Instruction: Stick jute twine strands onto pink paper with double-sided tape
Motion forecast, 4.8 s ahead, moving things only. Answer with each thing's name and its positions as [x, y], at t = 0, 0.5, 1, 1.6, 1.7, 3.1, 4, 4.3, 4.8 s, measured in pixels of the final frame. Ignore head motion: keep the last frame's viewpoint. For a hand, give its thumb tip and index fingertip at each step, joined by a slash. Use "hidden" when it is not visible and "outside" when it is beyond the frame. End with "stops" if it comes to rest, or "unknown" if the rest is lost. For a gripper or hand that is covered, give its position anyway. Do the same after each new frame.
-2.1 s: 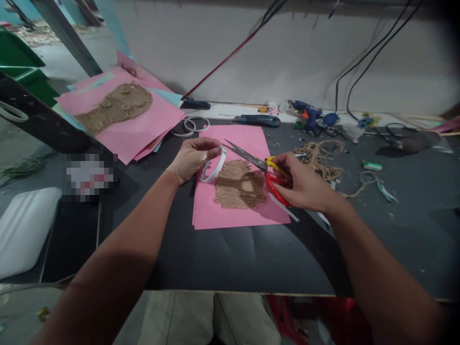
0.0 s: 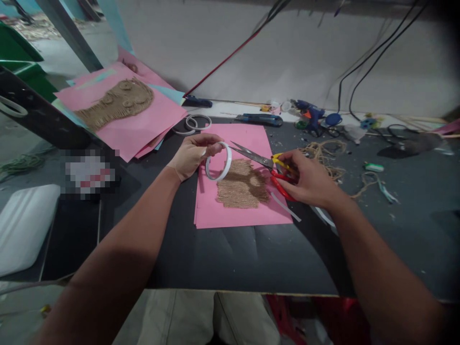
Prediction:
scissors with red and yellow handles: [270, 165] [270, 164] [268, 167] [264, 165] [264, 165] [270, 160] [266, 165] [264, 166] [289, 161]
left hand: [224, 147]/[222, 144] [224, 148]/[221, 146] [223, 149]/[222, 144] [223, 148]/[223, 145] [223, 149]/[223, 145] [221, 146]/[219, 142] [232, 165]/[234, 158] [233, 164]/[237, 157] [234, 161]/[236, 150]
right hand: [272, 180]/[276, 163] [272, 180]/[276, 163] [272, 182]/[275, 165] [269, 179]/[273, 164] [270, 179]/[273, 163] [275, 171]/[277, 161] [272, 174]/[275, 168] [271, 174]/[273, 168] [285, 167]/[293, 160]

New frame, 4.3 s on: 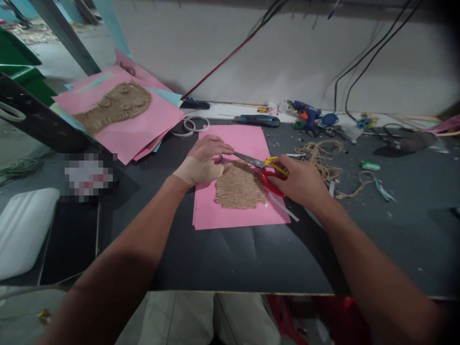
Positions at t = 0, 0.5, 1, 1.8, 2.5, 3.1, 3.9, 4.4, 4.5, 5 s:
scissors with red and yellow handles: [262, 167] [287, 162] [296, 163] stops
left hand: [231, 166]/[235, 158] [232, 163]/[234, 151] [251, 183]/[260, 169] [249, 177]/[252, 169] [249, 171]/[250, 165] [250, 182]/[254, 175] [243, 172]/[243, 175] stops
right hand: [269, 175]/[271, 168] [283, 167]/[290, 161] [261, 165]/[260, 169] [261, 165]/[263, 162] [254, 169]/[251, 157] [256, 170]/[257, 173] stops

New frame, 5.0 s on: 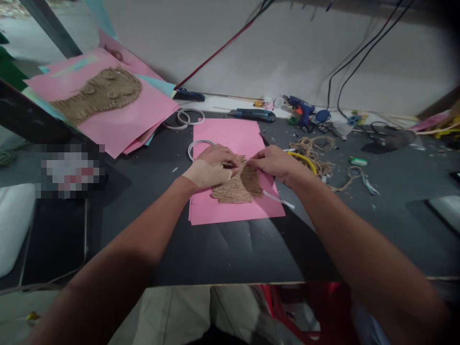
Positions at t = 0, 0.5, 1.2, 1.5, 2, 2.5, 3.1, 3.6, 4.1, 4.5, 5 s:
right hand: [251, 165]/[253, 170] [250, 165]/[255, 170] [249, 162]/[251, 164] [249, 162]/[251, 164] [254, 163]/[250, 163] [257, 162]/[246, 164] [254, 160]/[250, 160] [251, 159]/[245, 153] [249, 159]/[246, 158] stops

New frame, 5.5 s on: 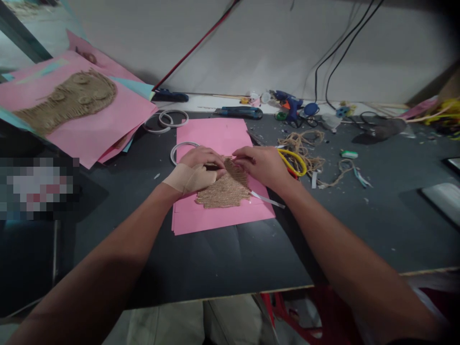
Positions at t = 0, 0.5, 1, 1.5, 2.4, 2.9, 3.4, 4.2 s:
right hand: [237, 159]/[232, 157] [236, 159]/[231, 159] [245, 161]/[233, 165] [244, 165]/[231, 169] [241, 162]/[231, 165] [241, 162]/[233, 164] [241, 164]/[237, 152] [239, 163]/[237, 154]

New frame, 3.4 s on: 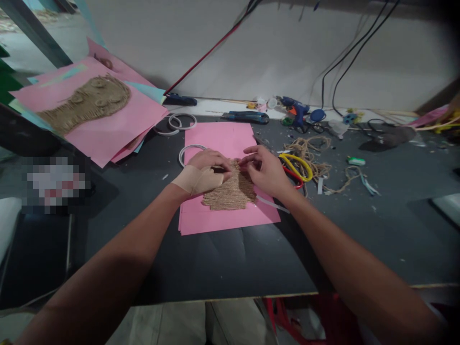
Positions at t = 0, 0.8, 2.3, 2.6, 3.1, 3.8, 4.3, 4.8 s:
right hand: [248, 168]/[244, 155] [246, 166]/[243, 158] [244, 167]/[241, 159] [243, 167]/[241, 159] [240, 166]/[238, 158] stops

